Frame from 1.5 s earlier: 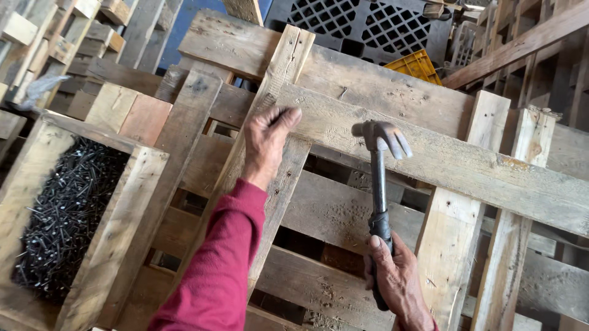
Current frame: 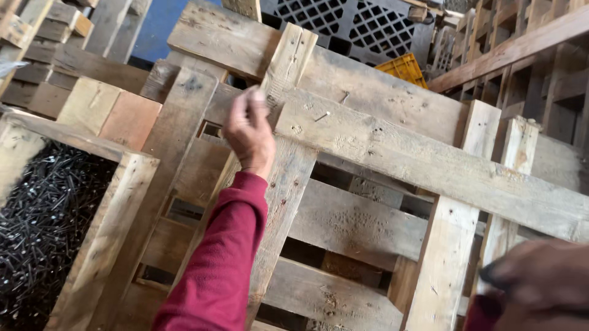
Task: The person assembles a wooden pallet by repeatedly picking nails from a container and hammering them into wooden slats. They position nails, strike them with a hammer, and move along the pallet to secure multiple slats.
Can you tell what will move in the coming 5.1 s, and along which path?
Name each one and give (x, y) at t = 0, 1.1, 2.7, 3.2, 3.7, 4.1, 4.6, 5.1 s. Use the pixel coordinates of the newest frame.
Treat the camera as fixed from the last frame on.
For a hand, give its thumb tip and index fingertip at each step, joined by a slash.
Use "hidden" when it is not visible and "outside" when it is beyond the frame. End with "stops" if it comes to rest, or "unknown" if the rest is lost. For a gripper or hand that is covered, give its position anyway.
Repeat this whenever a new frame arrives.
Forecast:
claw hammer with black grip: (502, 274) outside outside outside outside (440, 277) (425, 286) (495, 271)
handful of nails: (250, 103) (245, 121) hidden hidden hidden (289, 186) (279, 264) (458, 213)
left hand: (273, 99)/(271, 97) (249, 116)/(250, 119) unknown
right hand: (577, 270)/(518, 250) (552, 225)/(491, 216) outside outside outside outside/(501, 324) outside/(464, 330) (491, 312)/(478, 307)

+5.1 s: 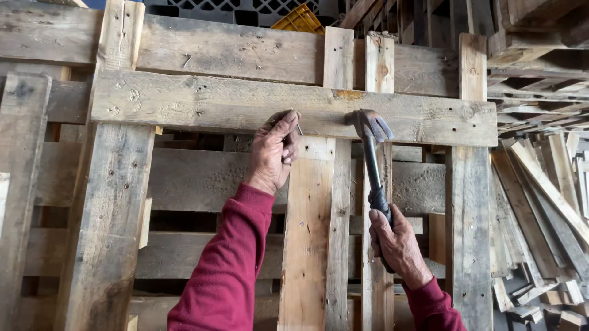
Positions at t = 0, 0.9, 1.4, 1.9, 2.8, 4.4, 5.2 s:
claw hammer with black grip: (375, 177) (372, 168) (454, 190) (483, 180) (359, 143) (393, 178) (379, 173)
handful of nails: (293, 129) (302, 93) (285, 81) (264, 67) (257, 70) (310, 116) (273, 73)
left hand: (289, 115)/(295, 118) (313, 92)/(311, 91) (296, 73)/(301, 69) (262, 56)/(263, 50) (264, 55)/(262, 67) (332, 124)/(326, 117) (276, 59)/(280, 66)
right hand: (372, 213)/(371, 214) (371, 207)/(368, 211) (449, 181)/(419, 184) (459, 178)/(438, 187) (365, 166)/(365, 186) (393, 222)/(380, 227) (383, 199)/(378, 219)

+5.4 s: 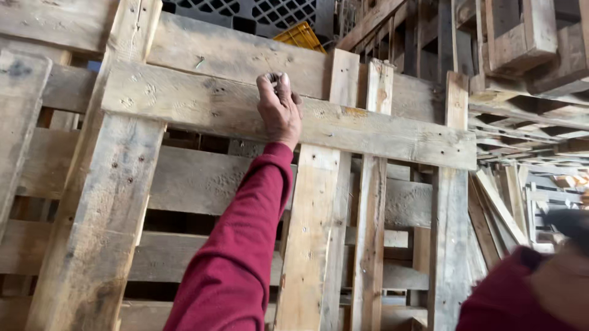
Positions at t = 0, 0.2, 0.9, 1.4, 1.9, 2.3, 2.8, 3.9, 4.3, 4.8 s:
claw hammer with black grip: (571, 223) (369, 190) (367, 194) (572, 245) (382, 190) (540, 232) (382, 179) (486, 225) (494, 224) (486, 230)
handful of nails: (275, 83) (271, 83) (273, 85) (263, 81) (259, 83) (271, 82) (271, 82) (455, 154) (454, 140) (449, 148)
left hand: (285, 75)/(284, 80) (280, 75)/(280, 81) (282, 77)/(284, 81) (268, 69)/(273, 81) (264, 75)/(268, 79) (276, 77)/(279, 75) (279, 78)/(277, 80) (476, 159)/(469, 155) (469, 141)/(461, 145) (464, 154)/(458, 155)
right hand: (574, 257)/(515, 234) (374, 212)/(368, 229) (360, 216)/(355, 225) (510, 271)/(460, 213) (377, 216)/(365, 212) (494, 271)/(451, 226) (380, 215)/(367, 216) (478, 254)/(467, 256) (487, 256)/(470, 253) (482, 257)/(466, 258)

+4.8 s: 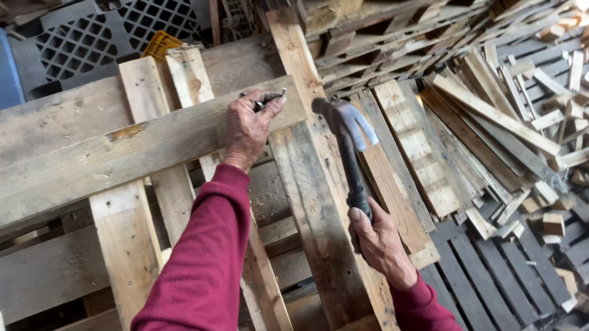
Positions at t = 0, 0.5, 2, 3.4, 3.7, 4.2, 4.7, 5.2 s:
claw hammer with black grip: (352, 170) (356, 171) (524, 186) (369, 118) (358, 115) (365, 98) (337, 116) (326, 142)
handful of nails: (263, 101) (263, 109) (227, 81) (261, 93) (260, 94) (203, 84) (194, 89) (191, 93)
left hand: (282, 100)/(282, 103) (280, 108)/(276, 103) (231, 72)/(234, 77) (277, 91)/(273, 89) (275, 89)/(274, 87) (205, 76)/(202, 75) (198, 87)/(201, 85) (197, 90)/(201, 87)
right hand: (351, 206)/(347, 210) (358, 212)/(351, 212) (474, 180)/(425, 182) (363, 175)/(353, 172) (372, 159)/(360, 171) (377, 141)/(366, 166) (366, 143)/(371, 179) (350, 152)/(350, 181)

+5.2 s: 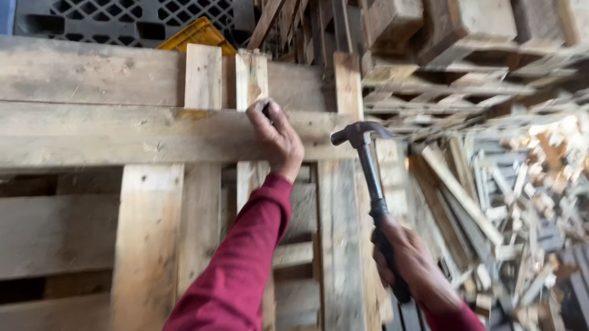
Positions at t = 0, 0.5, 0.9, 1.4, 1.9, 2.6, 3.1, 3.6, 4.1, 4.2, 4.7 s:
claw hammer with black grip: (375, 193) (370, 186) (443, 227) (394, 197) (390, 260) outside outside outside outside outside outside
handful of nails: (266, 109) (264, 109) (269, 108) (272, 112) (198, 282) outside outside outside outside outside (334, 330)
left hand: (274, 110)/(275, 107) (270, 108)/(273, 107) (276, 105)/(278, 108) (257, 102)/(272, 114) (196, 271)/(200, 263) outside outside outside outside outside outside/(348, 329)
right hand: (396, 209)/(387, 233) (387, 207)/(376, 225) (418, 234)/(406, 229) (392, 220)/(379, 234) (379, 268)/(372, 265) outside outside outside outside outside outside

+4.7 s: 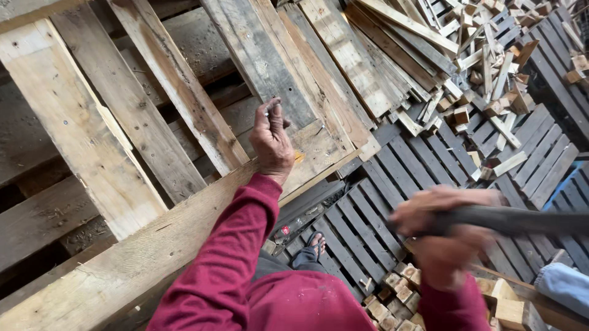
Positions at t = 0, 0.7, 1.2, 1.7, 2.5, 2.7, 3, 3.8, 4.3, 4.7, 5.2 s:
claw hammer with black grip: (520, 221) (377, 186) (360, 191) (351, 199) (352, 210) (351, 206) (365, 204) (533, 260) (571, 242) (383, 188) (362, 175)
handful of nails: (271, 109) (264, 111) (264, 113) (271, 160) (291, 145) (298, 146) (298, 150) (250, 134) (246, 136) (247, 132) (260, 219)
left hand: (279, 109)/(283, 102) (268, 104)/(273, 105) (265, 106)/(269, 97) (271, 136)/(276, 136) (306, 146)/(302, 141) (310, 145)/(307, 142) (312, 153)/(312, 148) (251, 130)/(257, 127) (249, 132)/(257, 129) (247, 128)/(259, 132) (253, 213)/(254, 204)
right hand: (454, 239)/(409, 221) (382, 202)/(375, 220) (366, 204)/(361, 220) (355, 224)/(349, 233) (350, 241)/(344, 247) (353, 234)/(347, 242) (358, 240)/(352, 242) (536, 266)/(494, 257) (548, 264)/(508, 259) (392, 220)/(379, 231) (364, 203)/(358, 216)

